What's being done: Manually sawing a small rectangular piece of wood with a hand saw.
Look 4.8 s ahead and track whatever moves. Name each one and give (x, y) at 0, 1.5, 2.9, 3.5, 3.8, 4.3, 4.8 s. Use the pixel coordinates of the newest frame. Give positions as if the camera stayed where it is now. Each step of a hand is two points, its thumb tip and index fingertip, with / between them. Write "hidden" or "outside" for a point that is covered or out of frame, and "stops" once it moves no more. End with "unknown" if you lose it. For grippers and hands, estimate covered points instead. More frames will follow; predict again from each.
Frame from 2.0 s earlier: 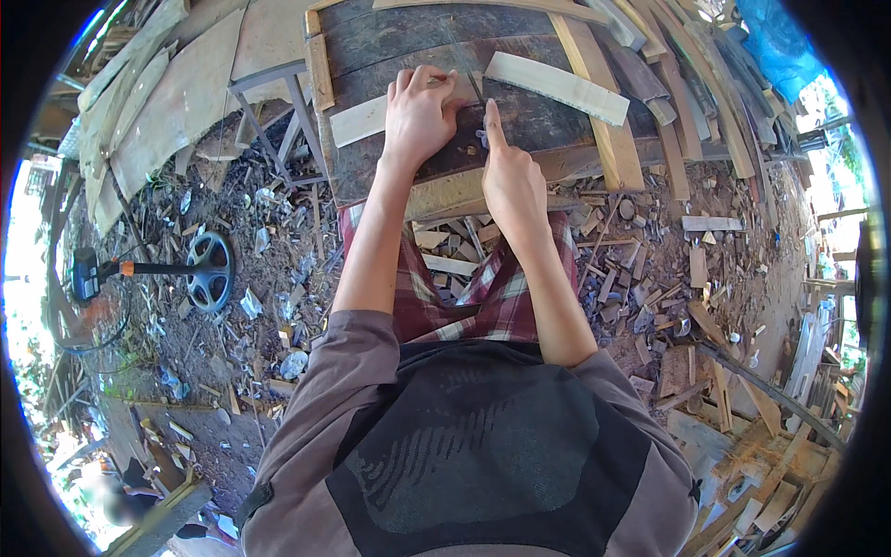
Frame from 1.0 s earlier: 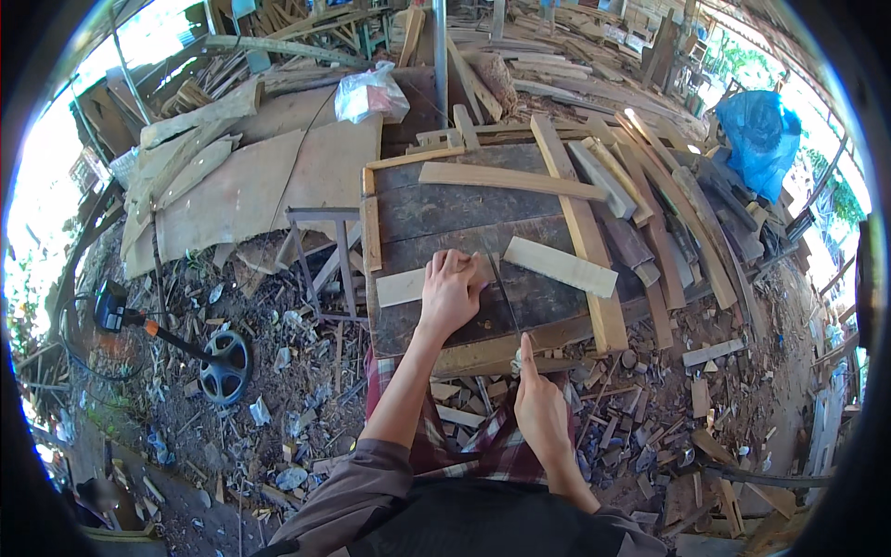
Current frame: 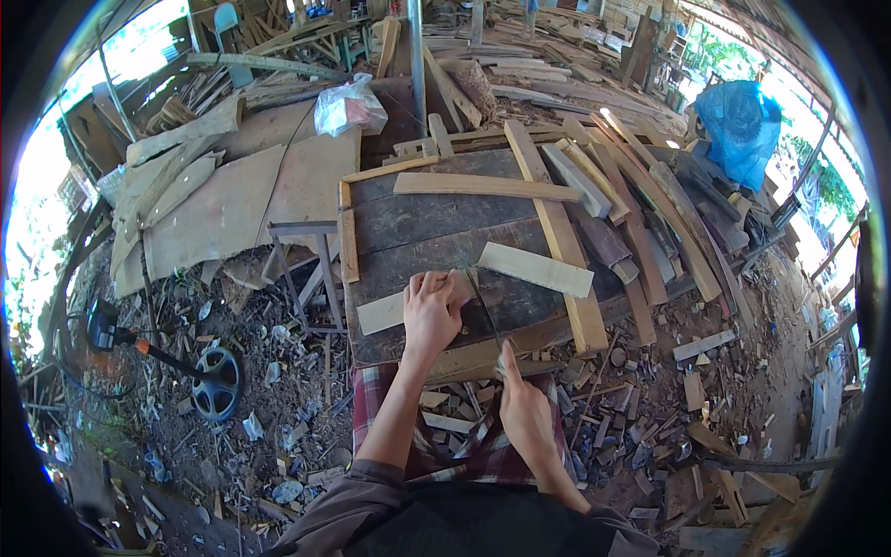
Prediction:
hand saw with cloth-wrapped handle: (493, 330) (487, 312) (479, 287) (478, 281) (495, 341) (491, 330) (479, 298)
right hand: (508, 387)/(514, 342) (500, 373)/(509, 330) (499, 344)/(500, 305) (497, 348)/(496, 297) (513, 401)/(513, 352) (506, 388)/(505, 339) (499, 359)/(498, 314)

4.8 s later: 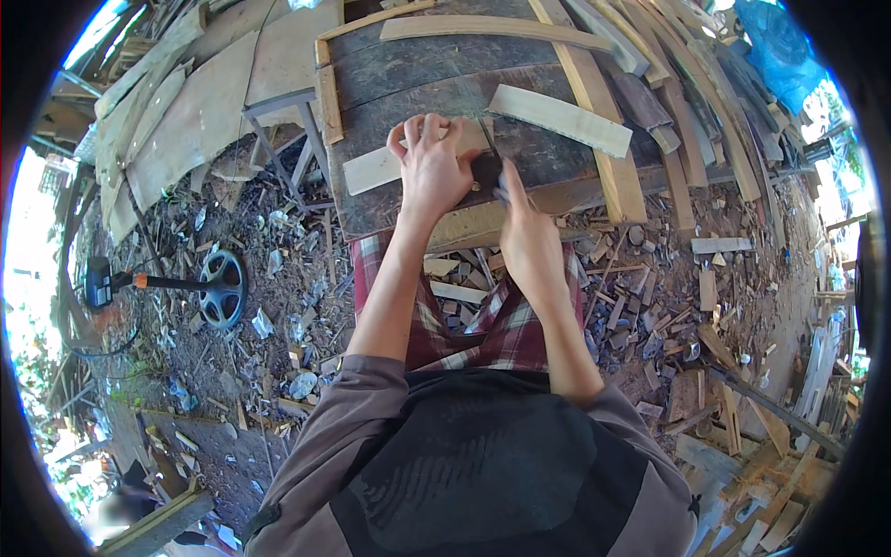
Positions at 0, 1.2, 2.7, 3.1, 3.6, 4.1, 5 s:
hand saw with cloth-wrapped handle: (494, 149) (507, 168) (514, 175) (507, 163) (518, 188) (525, 197) (546, 194)
left hand: (474, 155)/(463, 125) (469, 155)/(461, 124) (472, 149)/(466, 119) (467, 141)/(457, 114) (460, 140)/(455, 111) (462, 143)/(457, 109) (470, 142)/(467, 106)
right hand: (519, 223)/(518, 169) (524, 246)/(525, 184) (531, 249)/(535, 192) (534, 243)/(532, 182) (546, 268)/(549, 213) (543, 269)/(554, 229) (581, 273)/(585, 261)

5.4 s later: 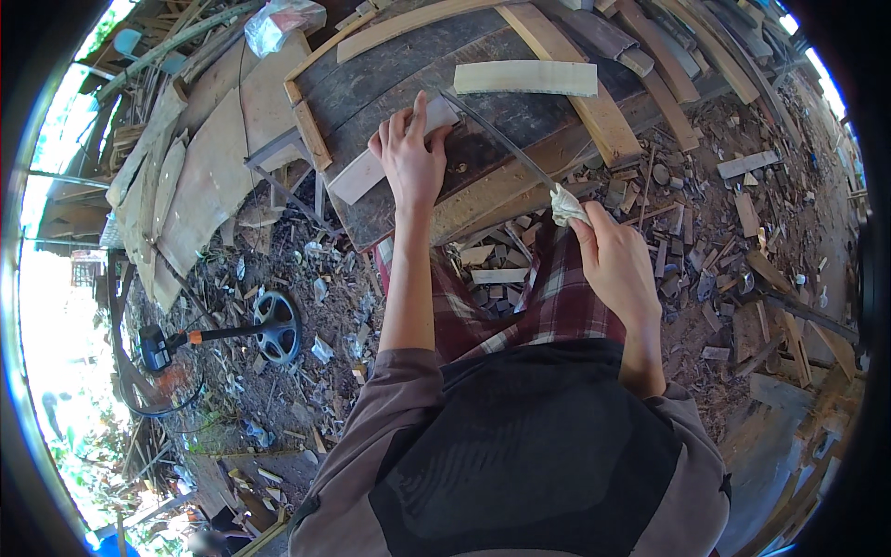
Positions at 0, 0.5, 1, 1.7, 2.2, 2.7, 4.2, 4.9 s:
hand saw with cloth-wrapped handle: (521, 156) (562, 152) (556, 128) (549, 112) (540, 118) (498, 156) (482, 146) (466, 125)
left hand: (444, 129)/(425, 96) (419, 130)/(422, 113) (421, 130)/(427, 114) (422, 130)/(427, 112) (419, 120)/(420, 99) (431, 126)/(419, 108) (442, 131)/(431, 118) (447, 131)/(438, 122)
right hand: (579, 222)/(589, 223) (627, 226)/(639, 236) (606, 218)/(616, 225) (572, 212)/(585, 221) (568, 212)/(571, 207) (540, 218)/(539, 175) (523, 207)/(510, 158) (512, 183)/(502, 141)

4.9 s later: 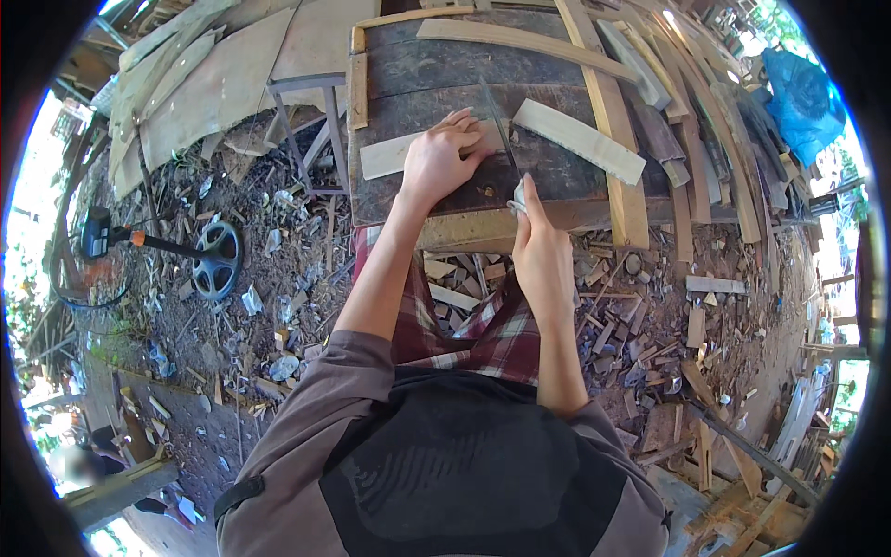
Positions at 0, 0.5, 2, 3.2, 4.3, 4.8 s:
small rectangular wood piece: (432, 148) (427, 168) (430, 186) (437, 187) stops
hand saw with cloth-wrapped handle: (508, 153) (519, 194) (514, 204) (516, 202) (517, 196) (519, 209)
left hand: (483, 149)/(478, 136) (477, 166)/(473, 147) (484, 184)/(480, 161) (494, 193)/(493, 165) (491, 187)/(490, 162) (492, 185)/(490, 161)
right hand: (524, 223)/(533, 183) (536, 268)/(547, 229) (525, 277)/(535, 244) (517, 278)/(533, 245) (524, 260)/(533, 239) (530, 280)/(539, 260)

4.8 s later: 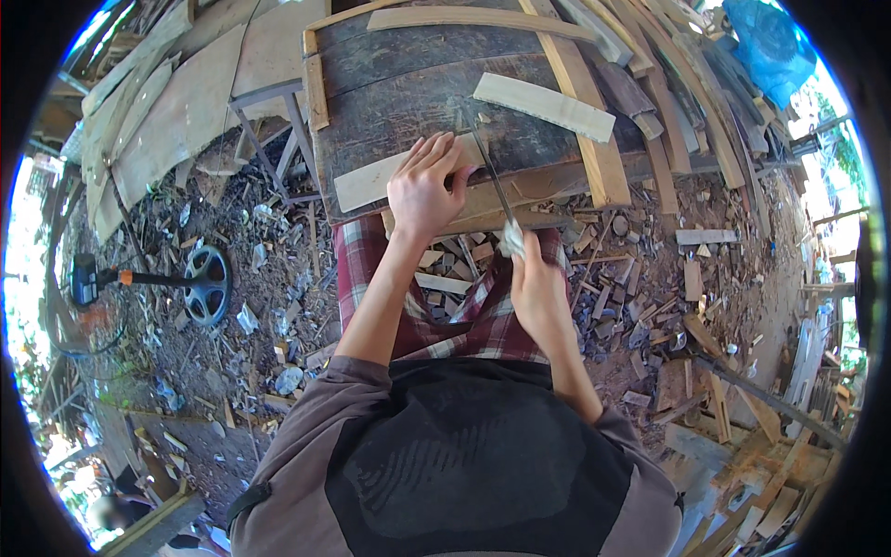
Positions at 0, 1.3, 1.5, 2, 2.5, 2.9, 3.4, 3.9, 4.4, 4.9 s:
small rectangular wood piece: (411, 170) (414, 171) (415, 171) (426, 172) (427, 172) (429, 175) (424, 166) stops
hand saw with cloth-wrapped handle: (496, 185) (495, 170) (493, 173) (504, 177) (508, 188) (504, 168) (506, 191) (493, 149) (502, 164) (506, 175)
left hand: (466, 166)/(460, 142) (468, 162)/(463, 139) (468, 169)/(467, 146) (477, 174)/(480, 147) (481, 173)/(479, 147) (485, 173)/(483, 150) (477, 167)/(475, 145) stops
right hand: (517, 255)/(523, 234) (512, 234)/(517, 215) (508, 236)/(516, 224) (509, 247)/(520, 232) (517, 271)/(526, 246) (520, 232)/(527, 216) (520, 268)/(528, 247) (509, 207)/(517, 198) (512, 221)/(522, 207) (520, 235)/(527, 222)

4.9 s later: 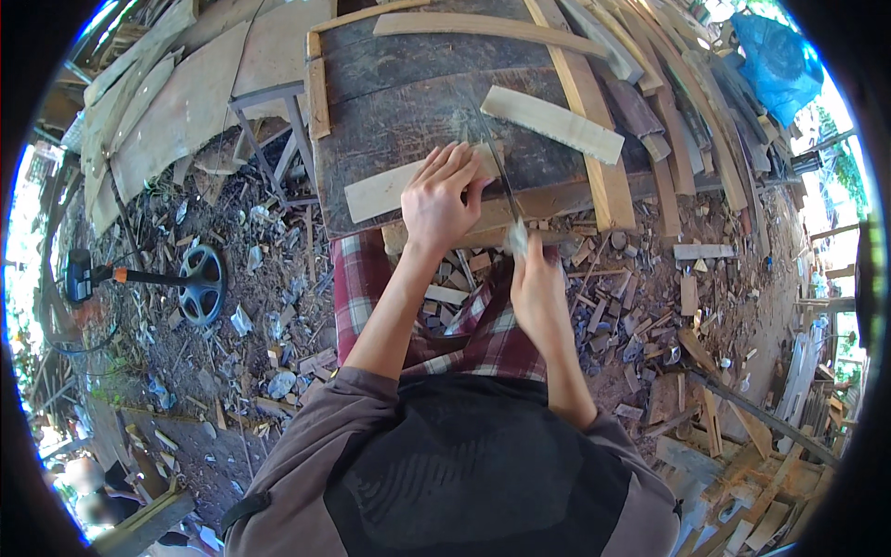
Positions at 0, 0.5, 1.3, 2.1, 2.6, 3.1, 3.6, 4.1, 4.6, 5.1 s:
small rectangular wood piece: (422, 182) (422, 184) (426, 181) (422, 183) (424, 182) (435, 178) (433, 180) (429, 182) (422, 182) (418, 164)
hand saw with cloth-wrapped handle: (507, 192) (512, 204) (511, 174) (505, 169) (510, 172) (517, 168) (514, 162) (511, 174) stops
left hand: (476, 177)/(476, 155) (483, 183)/(480, 164) (489, 178)/(483, 159) (485, 178)/(479, 158) (488, 178)/(481, 159) (493, 186)/(493, 168) (495, 184)/(490, 166) (490, 184)/(484, 158) (485, 184)/(475, 157) (473, 160)/(465, 150)
right hand: (519, 254)/(527, 240) (527, 272)/(535, 255) (531, 238)/(536, 230) (524, 233)/(531, 223) (527, 242)/(535, 227) (528, 239)/(539, 221) (528, 232)/(536, 217) (525, 243)/(533, 231) (524, 238)/(533, 225) (511, 231)/(519, 228)

